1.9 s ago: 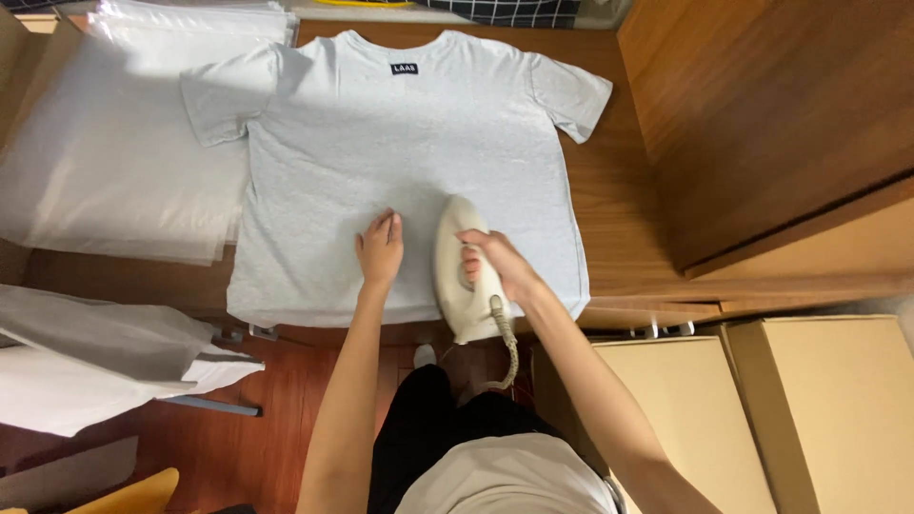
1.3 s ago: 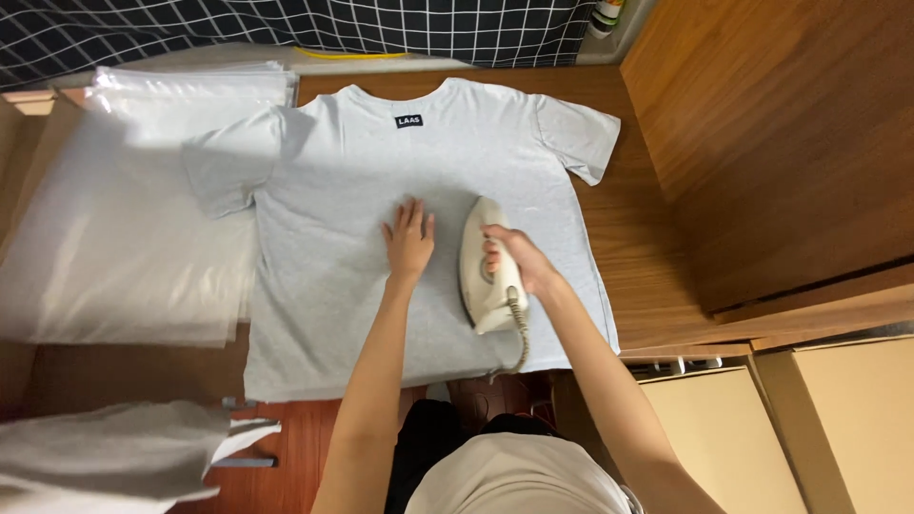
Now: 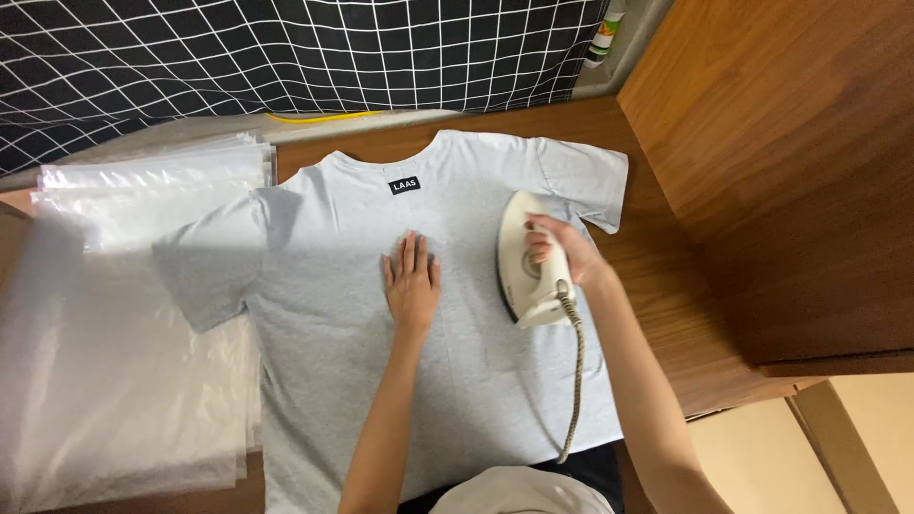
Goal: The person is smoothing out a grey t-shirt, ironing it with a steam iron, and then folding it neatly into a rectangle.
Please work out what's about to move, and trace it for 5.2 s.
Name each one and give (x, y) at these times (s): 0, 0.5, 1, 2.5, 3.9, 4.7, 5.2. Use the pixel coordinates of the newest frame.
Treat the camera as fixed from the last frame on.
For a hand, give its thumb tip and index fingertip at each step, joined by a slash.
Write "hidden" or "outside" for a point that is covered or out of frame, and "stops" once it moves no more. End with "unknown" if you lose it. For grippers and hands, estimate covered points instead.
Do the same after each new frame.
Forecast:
white steam iron: (533, 261) (502, 265) (487, 228) (507, 185) (575, 281) (558, 323) (616, 331)
left hand: (436, 260)/(425, 239) (424, 218)/(415, 199) (413, 211)/(405, 190) (423, 183)/(419, 162) (395, 245)/(385, 224) (413, 290)/(406, 271) (409, 297)/(403, 279)
right hand: (526, 218)/(524, 227) (473, 231)/(481, 238) (471, 192)/(473, 200) (501, 136)/(498, 152) (572, 229)/(572, 244) (541, 279)/(542, 293) (586, 294)/(590, 298)

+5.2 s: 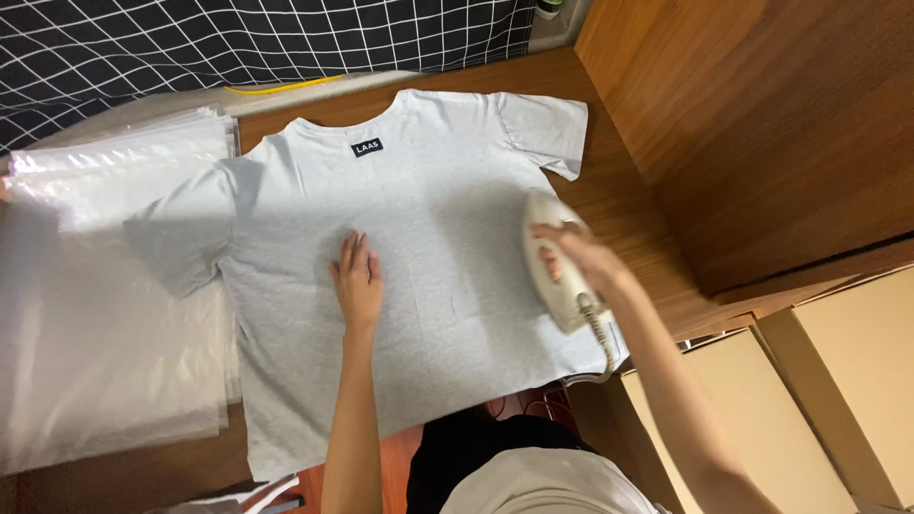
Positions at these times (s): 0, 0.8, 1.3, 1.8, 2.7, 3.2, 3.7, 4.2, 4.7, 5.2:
white steam iron: (560, 263) (584, 293) (545, 313) (511, 365) (496, 414) (582, 388) (624, 386) (475, 375) (579, 305) (491, 344)
left hand: (373, 253)/(366, 237) (390, 300)/(381, 279) (387, 310)/(383, 289) (404, 345)/(391, 321) (403, 348)/(391, 328) (403, 348)/(391, 327) (404, 350)/(390, 328) (404, 348)/(390, 326) (407, 349)/(393, 327) (401, 266)/(385, 252)
right hand: (529, 229)/(537, 235) (569, 252)/(569, 262) (519, 286)/(523, 291) (481, 338)/(485, 338) (464, 393)/(467, 393) (562, 351)/(561, 359) (596, 354)/(599, 352) (440, 349)/(445, 353) (579, 255)/(573, 267) (458, 315)/(463, 321)

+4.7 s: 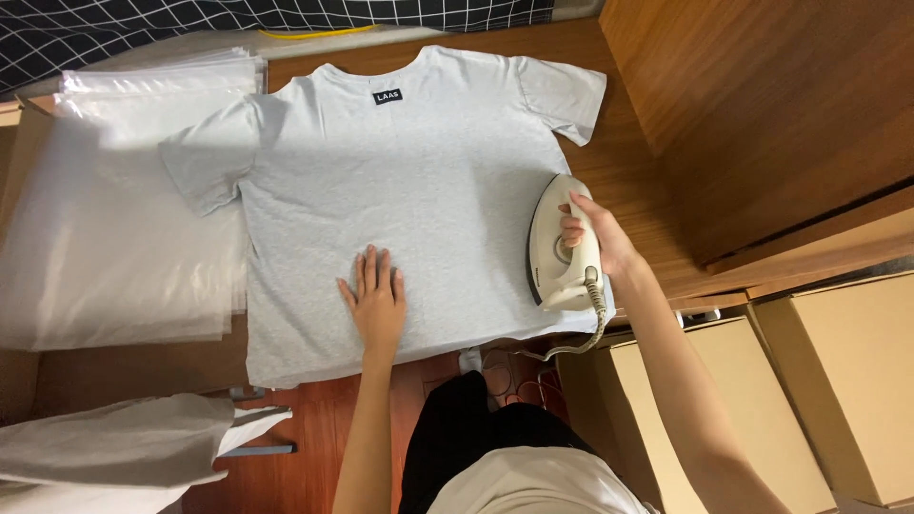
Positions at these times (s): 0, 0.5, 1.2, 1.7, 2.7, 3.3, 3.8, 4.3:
white steam iron: (563, 244) (473, 265) (530, 187) (500, 190) (499, 158) (524, 217) (568, 238) (470, 299)
left hand: (398, 275)/(388, 254) (403, 204)/(390, 192) (415, 215)/(397, 197) (411, 180)/(397, 162) (394, 153)/(385, 134) (396, 195)/(384, 178) (393, 202)/(380, 182) (405, 242)/(396, 224)
right hand: (567, 194)/(562, 208) (445, 234)/(449, 242) (524, 137)/(524, 151) (472, 152)/(478, 165) (474, 115)/(479, 128) (508, 182)/(511, 194) (539, 203)/(550, 213) (442, 275)/(450, 277)

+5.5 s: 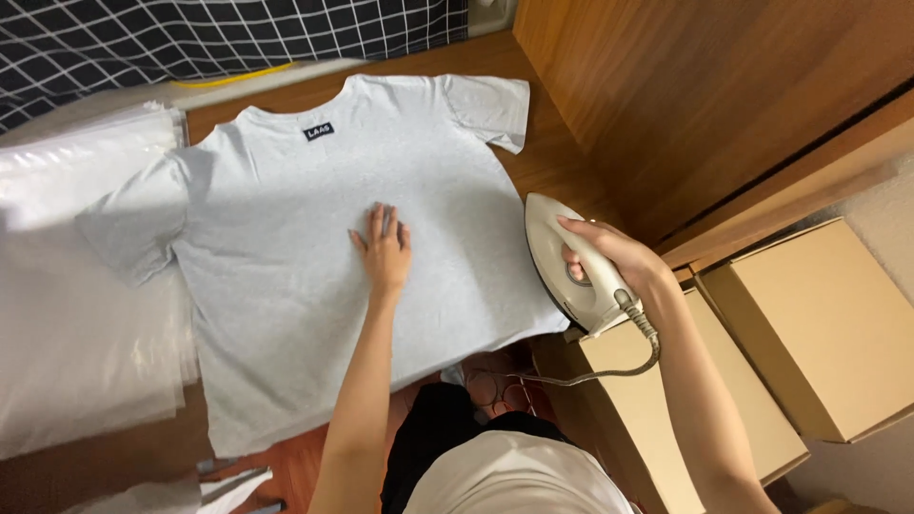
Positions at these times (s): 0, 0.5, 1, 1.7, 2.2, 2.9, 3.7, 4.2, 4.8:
white steam iron: (576, 266) (536, 166) (516, 96) (496, 79) (527, 96) (489, 73) (525, 86) (499, 122) (484, 284)
left hand: (405, 230)/(395, 210) (428, 178)/(419, 159) (438, 130)/(427, 111) (445, 101)/(434, 84) (445, 102)/(437, 85) (445, 101)/(437, 85) (445, 106)/(436, 89) (413, 90)/(425, 97) (499, 239)/(487, 252)
right hand: (558, 224)/(558, 238) (520, 123)/(528, 144) (496, 62)/(504, 84) (476, 40)/(484, 66) (516, 50)/(522, 78) (466, 33)/(476, 60) (511, 37)/(517, 64) (497, 57)/(493, 84) (463, 196)/(462, 221)

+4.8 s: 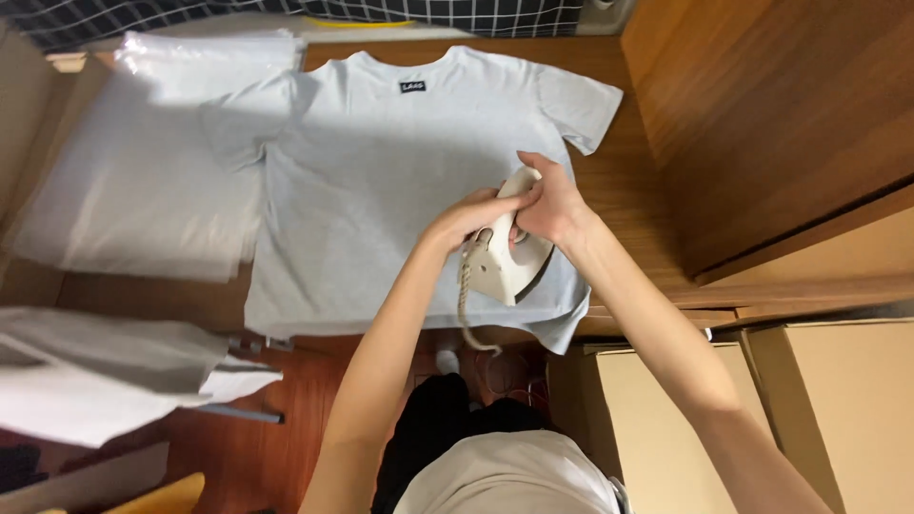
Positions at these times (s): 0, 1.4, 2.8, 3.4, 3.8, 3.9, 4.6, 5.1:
white steam iron: (511, 243) (276, 284) (260, 298) (365, 239) (383, 208) (370, 205) (311, 184) (392, 146)
left hand: (535, 196)/(523, 214) (275, 276)/(273, 278) (257, 291)/(254, 291) (382, 226)/(376, 237) (393, 192)/(389, 196) (379, 188)/(374, 193) (323, 161)/(320, 170) (409, 123)/(403, 135)
right hand: (516, 155)/(510, 183) (544, 254)/(547, 235) (490, 245)/(491, 220) (487, 241)/(495, 224) (437, 214)/(435, 188) (432, 208)/(431, 183) (438, 202)/(437, 184) (444, 157)/(449, 154)

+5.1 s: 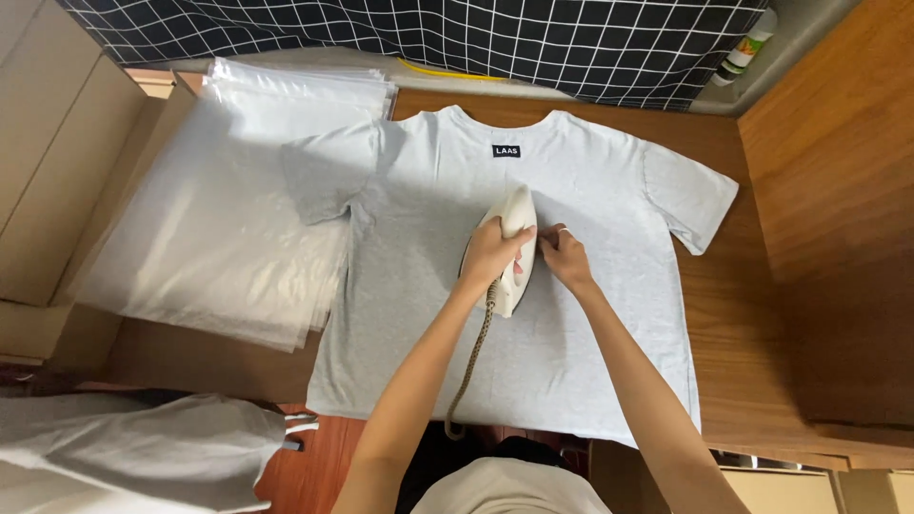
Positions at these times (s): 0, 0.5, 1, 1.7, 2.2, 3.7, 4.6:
white steam iron: (506, 251) (399, 231) (451, 237) (411, 185) (459, 191) (436, 173) (399, 164)
left hand: (531, 232)/(518, 238) (405, 206)/(401, 213) (469, 208)/(461, 216) (417, 159)/(406, 166) (473, 168)/(462, 175) (450, 146)/(440, 161) (406, 140)/(402, 153)
right hand: (539, 242)/(543, 237) (539, 237)/(548, 241) (521, 223)/(523, 199) (513, 210)/(520, 186) (506, 184)/(509, 160) (482, 171)/(483, 157) (480, 168)/(476, 145)

